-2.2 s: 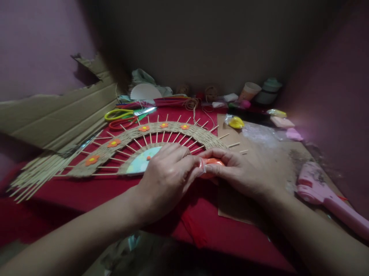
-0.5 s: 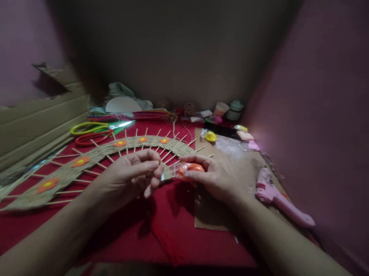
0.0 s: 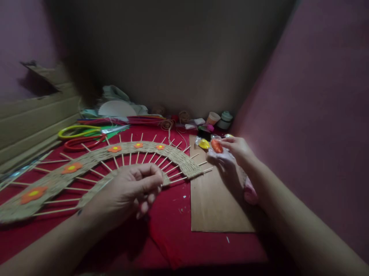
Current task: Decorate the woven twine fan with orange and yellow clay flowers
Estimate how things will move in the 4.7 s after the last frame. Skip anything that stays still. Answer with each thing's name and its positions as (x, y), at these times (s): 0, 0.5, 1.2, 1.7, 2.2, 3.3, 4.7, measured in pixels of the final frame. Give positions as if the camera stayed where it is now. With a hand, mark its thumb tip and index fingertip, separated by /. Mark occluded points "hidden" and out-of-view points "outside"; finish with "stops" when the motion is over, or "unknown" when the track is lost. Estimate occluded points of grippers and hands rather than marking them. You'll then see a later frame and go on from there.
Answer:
orange clay in plastic wrapper: (216, 145) (210, 139) (218, 144) stops
left hand: (164, 178)/(159, 184) (168, 186)/(165, 191) (152, 195)/(154, 190) (123, 139)/(128, 153) (144, 139)/(144, 140) (171, 146)/(172, 146) (173, 152)/(174, 154)
right hand: (217, 143)/(216, 145) (213, 146)/(212, 137) (198, 152)/(193, 148) (191, 168)/(191, 167) (195, 159)/(192, 156) (183, 147)/(178, 146) (179, 145)/(176, 146)

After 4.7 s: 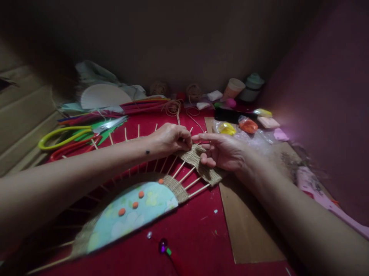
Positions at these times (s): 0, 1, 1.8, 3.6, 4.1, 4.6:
left hand: (188, 148)/(190, 149) (160, 180)/(155, 183) (191, 150)/(186, 153) unknown
right hand: (197, 138)/(192, 139) (196, 140)/(193, 141) (197, 141)/(194, 141) (199, 143)/(196, 144) stops

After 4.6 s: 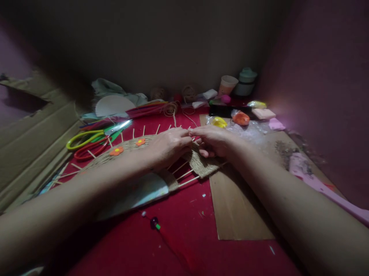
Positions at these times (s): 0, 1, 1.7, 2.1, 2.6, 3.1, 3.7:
left hand: (193, 147)/(194, 150) (191, 145)/(190, 149) (192, 146)/(193, 146) (194, 144)/(192, 146) (192, 146)/(194, 147) (190, 144)/(190, 145) (178, 136)/(179, 139)
right hand: (186, 131)/(187, 137) (186, 129)/(191, 138) (187, 130)/(191, 139) (187, 130)/(193, 138) (188, 134)/(192, 139) (193, 149)/(189, 141) (188, 150)/(184, 140)

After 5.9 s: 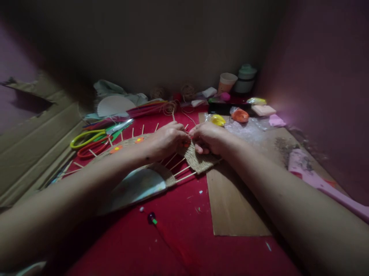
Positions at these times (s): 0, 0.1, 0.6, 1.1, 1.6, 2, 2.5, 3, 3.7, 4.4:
left hand: (184, 141)/(188, 145) (182, 141)/(189, 145) (177, 140)/(190, 141) (141, 150)/(150, 147) (119, 191)/(124, 193) (136, 164)/(138, 167) (179, 136)/(184, 136) (184, 139)/(184, 143) (176, 137)/(179, 139) (176, 138)/(182, 136)
right hand: (189, 136)/(188, 137) (190, 141)/(188, 136) (188, 143)/(189, 138) (188, 145)/(189, 137) (188, 139)/(189, 135) (189, 135)/(191, 134) (189, 132)/(190, 131) (188, 132)/(188, 132) (187, 141)/(188, 133) (185, 140)/(187, 134)

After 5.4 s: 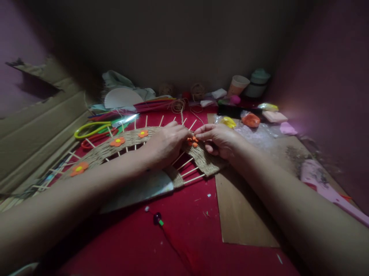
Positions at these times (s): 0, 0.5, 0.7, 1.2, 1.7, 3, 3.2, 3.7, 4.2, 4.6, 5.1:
left hand: (186, 138)/(192, 140) (188, 141)/(193, 143) (187, 138)/(192, 137) (190, 142)/(193, 144) (189, 142)/(191, 144) (189, 141)/(186, 143) (188, 139)/(185, 138) (189, 143)/(187, 142) (190, 143)/(194, 140) (188, 150)/(192, 144) (189, 150)/(192, 144)

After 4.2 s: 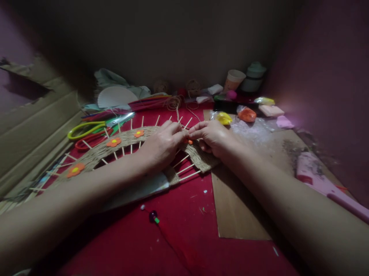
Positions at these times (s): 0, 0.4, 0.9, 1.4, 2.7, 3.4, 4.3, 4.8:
left hand: (185, 140)/(189, 137) (184, 147)/(187, 141) (185, 147)/(187, 141) (186, 146)/(187, 143) (181, 150)/(187, 146) (183, 161)/(193, 146) (183, 147)/(187, 142) unknown
right hand: (188, 136)/(191, 133) (190, 137)/(190, 132) (188, 139)/(190, 134) (188, 142)/(188, 135) (193, 141)/(190, 132) (195, 140)/(187, 133) (191, 138)/(187, 133) (193, 137)/(186, 130)

